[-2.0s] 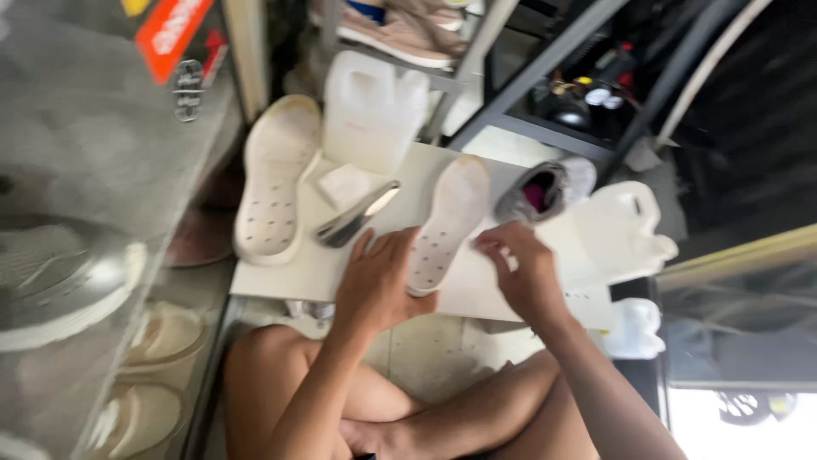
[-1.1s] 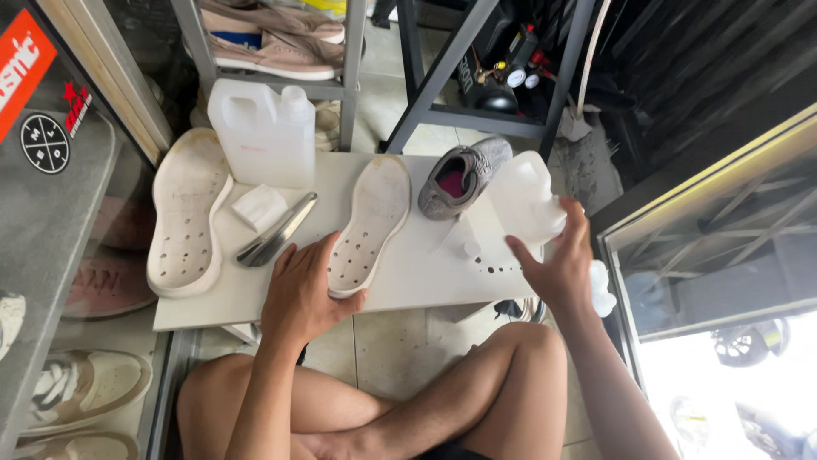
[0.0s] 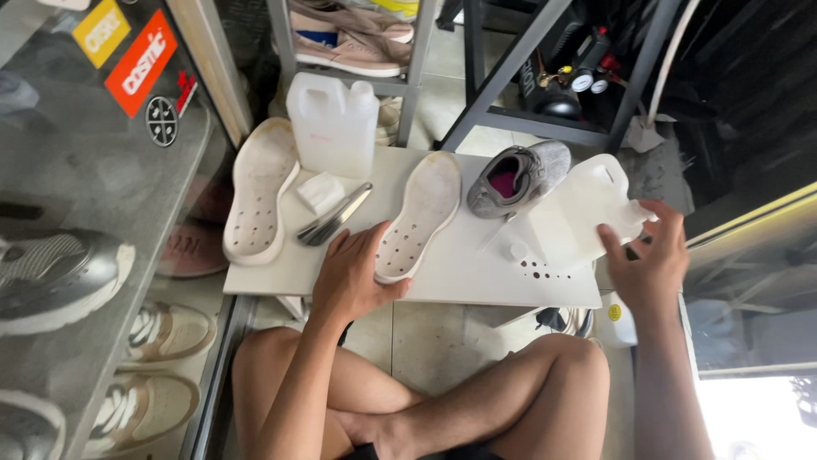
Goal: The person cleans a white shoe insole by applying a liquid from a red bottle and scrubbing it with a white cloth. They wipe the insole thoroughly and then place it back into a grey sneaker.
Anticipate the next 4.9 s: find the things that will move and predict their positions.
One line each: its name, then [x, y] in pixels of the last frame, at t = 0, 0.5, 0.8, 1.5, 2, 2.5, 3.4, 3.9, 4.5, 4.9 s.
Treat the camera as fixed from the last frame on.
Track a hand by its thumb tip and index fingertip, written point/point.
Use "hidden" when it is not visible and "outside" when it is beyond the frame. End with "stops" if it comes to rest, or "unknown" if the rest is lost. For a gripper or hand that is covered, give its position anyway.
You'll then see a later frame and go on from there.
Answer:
white perforated shoe sole: [419, 217] [416, 218] [411, 215] [402, 222] [399, 220] [397, 256] [406, 260] [405, 257] stops
small white cloth wad: [642, 212] [500, 192] [440, 183] hidden hidden [388, 194] [389, 200] [387, 199] [405, 203] [417, 205]
left hand: [406, 283]/[387, 226] [405, 281]/[385, 225] [407, 286]/[385, 223] [406, 284]/[381, 228] [407, 284]/[381, 230] [388, 243]/[379, 213] stops
right hand: [603, 231]/[643, 208] [571, 206]/[566, 196] [448, 190]/[442, 184] [429, 165]/[426, 167] [432, 163]/[434, 163] [391, 194]/[393, 191] [396, 190]/[395, 188] [393, 188]/[393, 187] [427, 196]/[424, 195] [389, 187]/[388, 185]

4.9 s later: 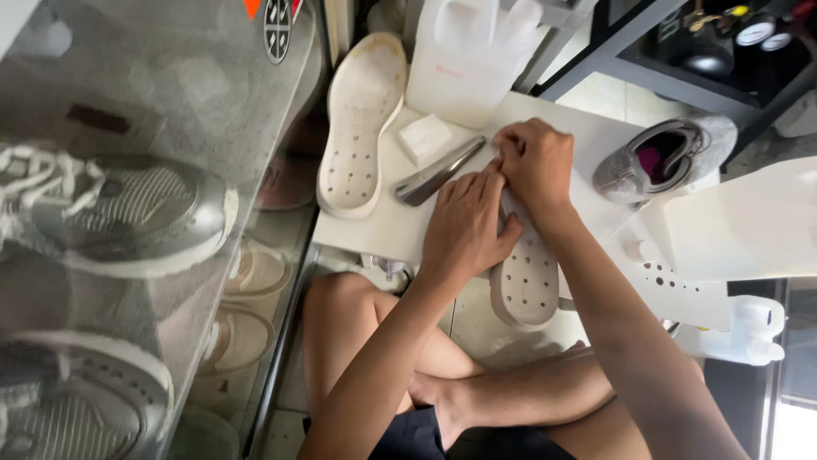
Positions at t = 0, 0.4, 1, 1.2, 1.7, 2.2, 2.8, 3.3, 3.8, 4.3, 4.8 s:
white perforated shoe sole: [529, 238] [525, 229] [525, 227] [523, 228] [526, 231] [525, 234] [531, 232] [548, 243] [532, 222] [516, 223] [521, 213]
small white cloth wad: [535, 173] [549, 179] [510, 138] [503, 163] hidden hidden [521, 136] hidden hidden hidden hidden
left hand: [510, 221]/[503, 188] [508, 222]/[501, 188] [505, 219]/[497, 185] [509, 220]/[501, 185] [508, 221]/[502, 188] [508, 219]/[500, 187] [511, 222]/[509, 172] [570, 290]/[531, 208] [498, 288]/[491, 207] [504, 280]/[474, 208] [502, 273]/[472, 206]
right hand: [502, 144]/[503, 142] [557, 175]/[555, 176] [519, 139]/[519, 140] [507, 160]/[510, 158] [550, 192]/[551, 193] [534, 147]/[540, 148] [531, 142]/[531, 141] [537, 196]/[530, 197] [543, 150]/[545, 147] [529, 154]/[530, 154] [555, 138]/[552, 143]

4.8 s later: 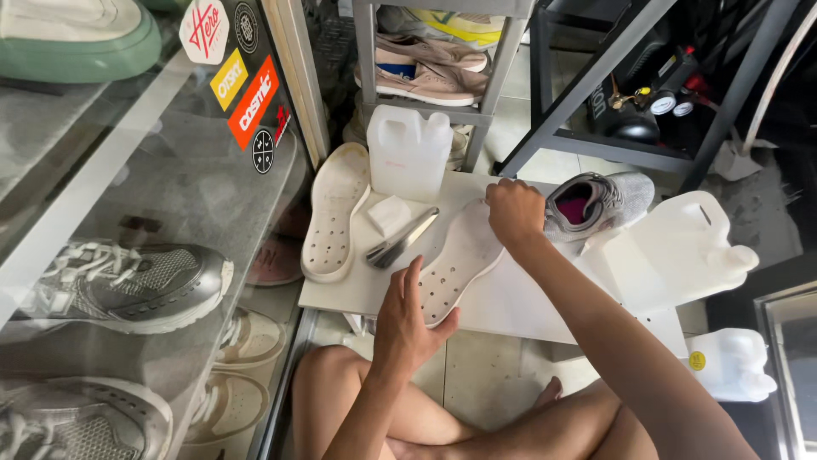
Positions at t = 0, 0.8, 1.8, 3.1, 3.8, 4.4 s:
white perforated shoe sole: [460, 261] [463, 253] [474, 242] [485, 241] stops
right hand: [498, 203]/[496, 206] [457, 285]/[452, 287] [449, 258]/[446, 257] [436, 296]/[431, 292] [459, 294]/[465, 294] [471, 273]/[474, 271]

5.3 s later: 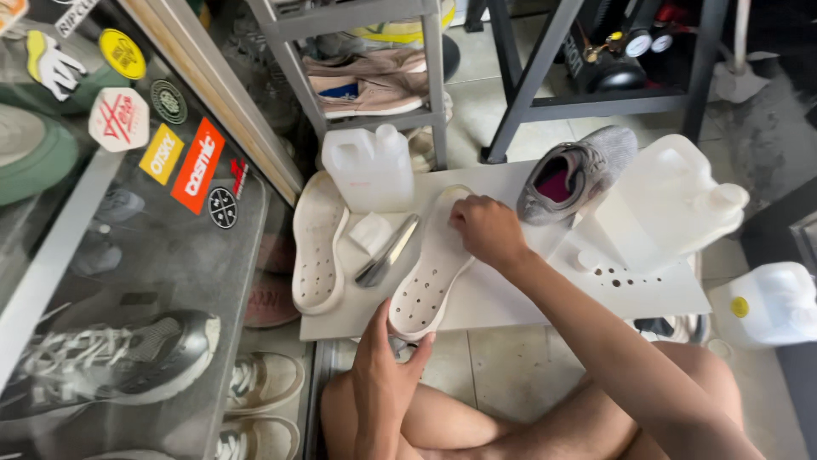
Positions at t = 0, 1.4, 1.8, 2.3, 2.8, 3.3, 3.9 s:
left hand: [428, 337]/[385, 302] [458, 284]/[420, 243] [454, 281]/[419, 236] [454, 279]/[421, 239] [452, 278]/[419, 240] [450, 278]/[414, 239] [465, 292]/[418, 238]
right hand: [460, 227]/[456, 231] [461, 194]/[466, 193] [427, 226]/[429, 224] [482, 205]/[484, 206] [470, 191]/[474, 193] [476, 242]/[477, 243] [470, 241]/[472, 244]

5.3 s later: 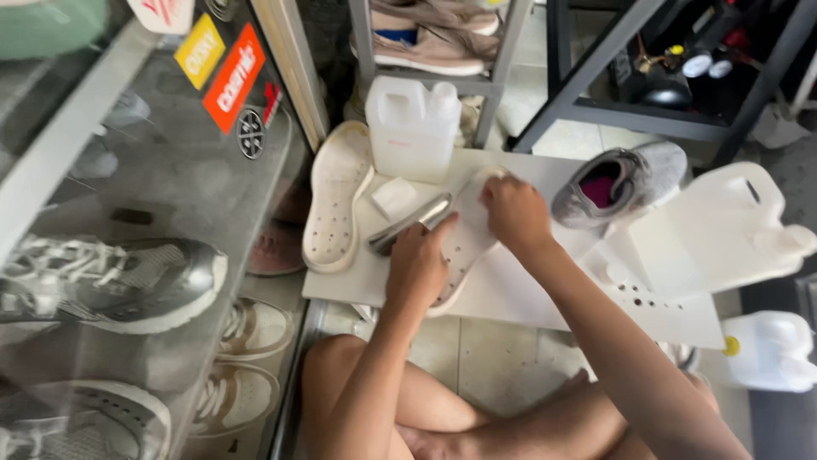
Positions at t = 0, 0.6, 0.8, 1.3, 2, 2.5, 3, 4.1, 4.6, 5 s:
large white plastic jug: [715, 233] [715, 233] [715, 233] [715, 233] [715, 233] [715, 233] [715, 233] [730, 235] [785, 219] [689, 222]
small white cloth wad: hidden hidden hidden [485, 247] [571, 247] [664, 248] outside outside outside [777, 229]
right hand: [489, 204]/[492, 202] [482, 184]/[484, 183] [482, 185]/[485, 183] [499, 240]/[498, 241] [506, 228]/[503, 223] [668, 251]/[661, 242] outside [732, 260]/outside [784, 249]/outside [769, 248]/[786, 223]

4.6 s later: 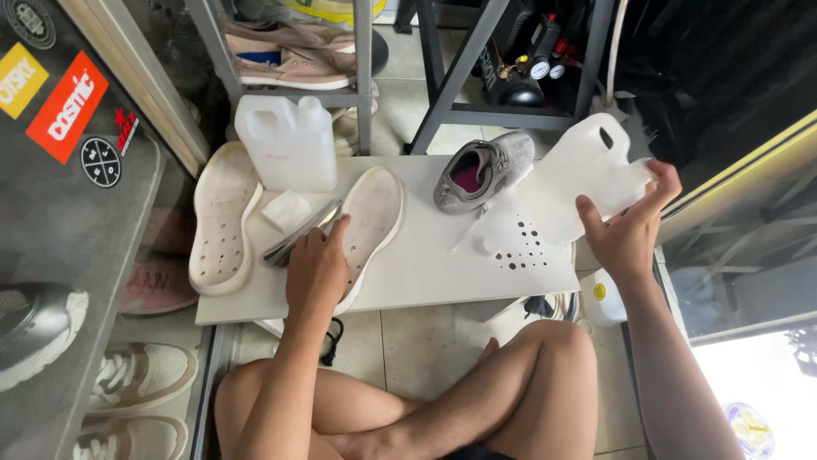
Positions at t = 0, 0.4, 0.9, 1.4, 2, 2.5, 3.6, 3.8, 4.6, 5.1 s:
white perforated shoe sole: [361, 235] [357, 235] [346, 235] stops
large white plastic jug: [587, 179] [532, 194] stops
small white cloth wad: [646, 169] [580, 186] [377, 217] hidden hidden [342, 235] hidden hidden hidden hidden
left hand: [329, 254]/[344, 217] [326, 255]/[338, 222] [320, 242]/[328, 224] [322, 242]/[324, 235] [321, 243]/[325, 248] [321, 239]/[324, 247] [320, 244]/[322, 249] [326, 243]/[324, 248] [326, 244]/[323, 248] [318, 243]/[323, 249]
right hand: [586, 201]/[646, 169] [578, 202]/[585, 181] [390, 222]/[384, 211] [365, 185]/[363, 181] [365, 180]/[368, 182] [345, 235]/[342, 229] [398, 188]/[400, 191] [372, 179]/[372, 178] [369, 243]/[368, 242] [389, 199]/[395, 197]

